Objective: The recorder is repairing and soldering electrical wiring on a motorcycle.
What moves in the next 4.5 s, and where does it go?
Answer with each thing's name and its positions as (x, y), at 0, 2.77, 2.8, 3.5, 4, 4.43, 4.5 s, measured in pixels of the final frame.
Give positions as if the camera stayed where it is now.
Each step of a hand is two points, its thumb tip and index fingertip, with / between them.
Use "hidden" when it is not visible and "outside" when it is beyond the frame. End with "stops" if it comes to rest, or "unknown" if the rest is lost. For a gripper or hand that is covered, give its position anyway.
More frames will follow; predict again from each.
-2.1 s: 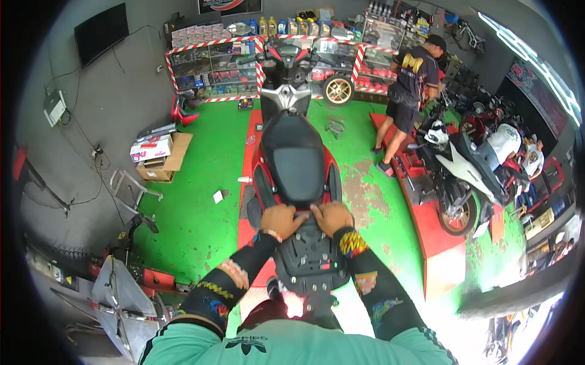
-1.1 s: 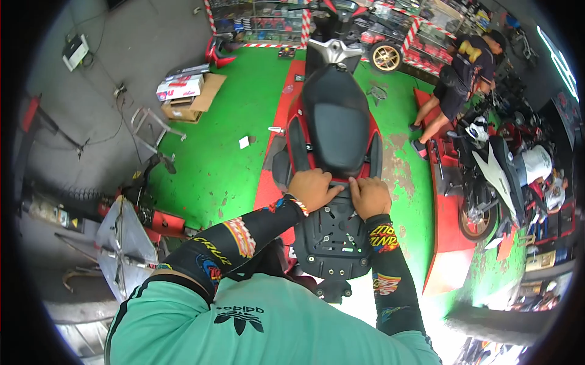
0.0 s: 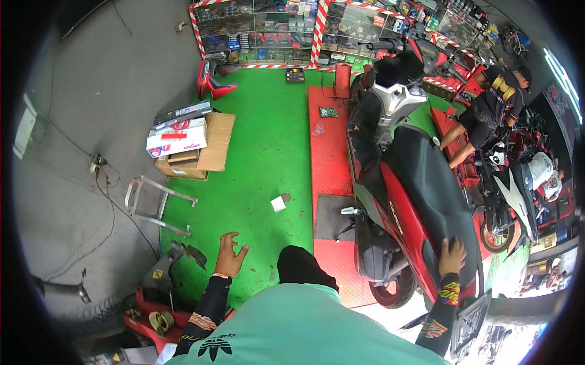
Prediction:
left hand: (247, 251)/(237, 237) (335, 20)/(340, 18) (340, 20)/(345, 18) (368, 41)/(372, 42) (401, 60)/(404, 62) (407, 62)/(412, 66) (407, 60)/(412, 66)
right hand: (445, 243)/(457, 240) (320, 69)/(319, 74) (326, 67)/(325, 72) (338, 63)/(335, 67) (343, 50)/(338, 53) (327, 50)/(325, 52) (327, 50)/(325, 52)

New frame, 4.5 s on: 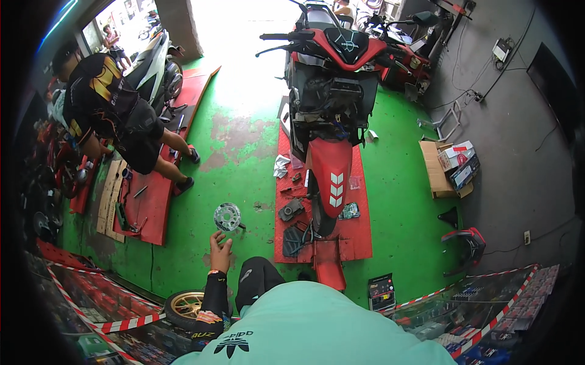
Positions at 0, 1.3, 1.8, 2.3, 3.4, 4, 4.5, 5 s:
black cable with socket connector: hidden (309, 133) (306, 140) (307, 133) (312, 127) (322, 122) (312, 127) (304, 130)
left hand: (229, 242)/(219, 233) (305, 127)/(307, 127) (306, 134)/(307, 132) (304, 127)/(307, 130) (306, 123)/(308, 122) (315, 114)/(318, 114) (302, 121)/(310, 120) (298, 124)/(304, 123)
right hand: (363, 316)/(363, 315) (315, 289)/(320, 291) (321, 201)/(331, 197) (309, 134)/(314, 135) (316, 129)/(315, 131) (317, 121)/(324, 125) (307, 125)/(316, 127) (298, 127)/(306, 130)

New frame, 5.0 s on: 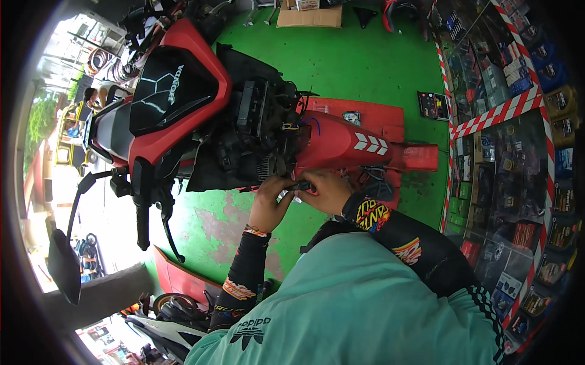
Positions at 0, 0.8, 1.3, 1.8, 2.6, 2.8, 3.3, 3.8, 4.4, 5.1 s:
teal-handled cutting pliers: (374, 172) (374, 172) (374, 172) (374, 172) (374, 172) (374, 172) (374, 172) (379, 178) (387, 187) (407, 165)
black cable with socket connector: (303, 185) (309, 181) (315, 183) (294, 196) (286, 185) (287, 180) (283, 204) (277, 214) (296, 199) (307, 191)
left hand: (292, 192)/(292, 184) (295, 185)/(294, 176) (291, 191)/(286, 185) (281, 192)/(287, 183) (292, 187)/(290, 179) (293, 183)/(290, 173) (286, 202)/(282, 190) (283, 214)/(268, 204) (301, 203)/(289, 190) (312, 195)/(305, 179)
right hand: (299, 194)/(301, 180) (307, 187)/(315, 179) (313, 194)/(314, 176) (329, 190)/(326, 174) (428, 275)/(430, 272) (422, 284)/(419, 285) (417, 250)/(418, 251) (376, 179)/(379, 169) (402, 193)/(399, 191) (425, 167)/(412, 175)

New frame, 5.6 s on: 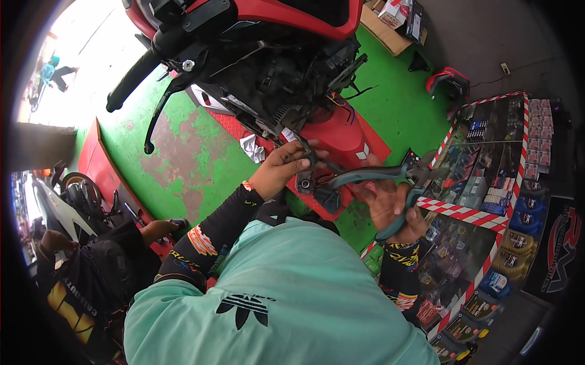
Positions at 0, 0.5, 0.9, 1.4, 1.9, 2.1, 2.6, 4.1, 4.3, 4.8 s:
teal-handled cutting pliers: (399, 177) (341, 162) (329, 175) (330, 174) (328, 177) (329, 178) (317, 175) (321, 184) stops
black cable with socket connector: (311, 157) (298, 158) (301, 154) (301, 159) (300, 162) (302, 163) (292, 165) (299, 166) stops
left hand: (309, 165)/(319, 144) (298, 160)/(303, 148) (307, 166)/(310, 147) (306, 174)/(311, 149) (311, 180)/(312, 150) (311, 179)/(312, 150) (300, 177)/(308, 151) (306, 176)/(309, 156) stops
right hand: (413, 210)/(399, 209) (353, 197)/(341, 180) (365, 214)/(333, 195) (369, 206)/(336, 190) (370, 209)/(337, 195) (370, 204)/(340, 195) (361, 196)/(332, 187) (345, 215)/(330, 197) stops

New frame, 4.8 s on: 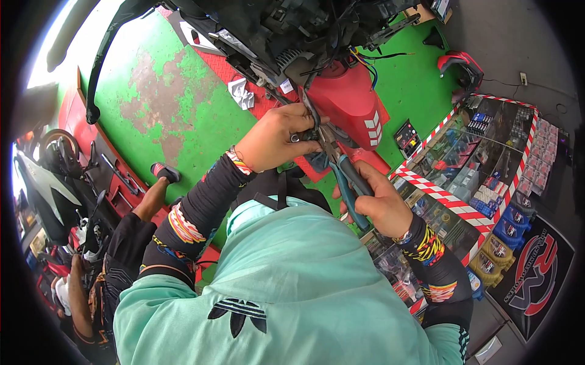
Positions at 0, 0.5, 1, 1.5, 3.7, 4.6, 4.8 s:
teal-handled cutting pliers: (339, 164) (338, 166) (335, 163) (336, 164) hidden (326, 159) (326, 159)
black cable with socket connector: (309, 134) (308, 136) (307, 134) (307, 135) (277, 142) (330, 128) (325, 130)
left hand: (316, 150)/(325, 125) (312, 150)/(329, 123) (317, 148)/(326, 124) (315, 148)/(316, 131) (275, 127)/(275, 121) (319, 132)/(316, 127) (318, 134)/(315, 129)
right hand: (356, 201)/(339, 173) (358, 204)/(338, 174) (355, 202)/(336, 170) (355, 199)/(334, 167) (307, 157)/(312, 149) (335, 135)/(338, 120) (330, 130)/(333, 127)

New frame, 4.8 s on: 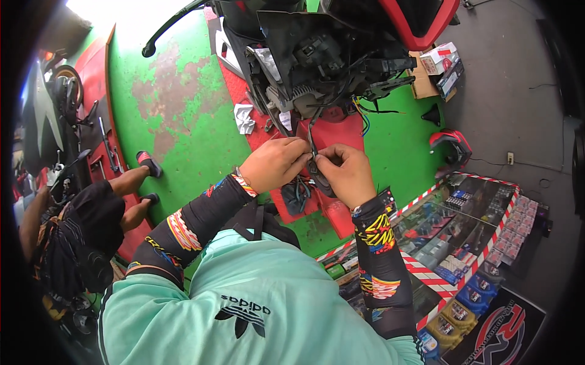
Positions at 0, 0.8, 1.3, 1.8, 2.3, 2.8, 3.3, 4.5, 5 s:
black cable with socket connector: (314, 159) (316, 162) (311, 154) (310, 165) (311, 156) (306, 154) (304, 149) (299, 164) (278, 143)
left hand: (307, 160)/(305, 155) (308, 159)/(305, 154) (305, 155)/(306, 153) (304, 158)/(302, 159) (305, 153)/(300, 153) (301, 158)/(301, 156) (299, 147)/(295, 158) (294, 157)/(300, 146) (276, 141)/(282, 140)
right hand: (318, 160)/(320, 159) (323, 158)/(323, 157) (318, 152)/(324, 151) (315, 157)/(314, 162) (316, 155)/(322, 153) (312, 163)/(320, 157) (305, 151)/(310, 152) (311, 151)/(313, 145) (299, 139)/(302, 140)

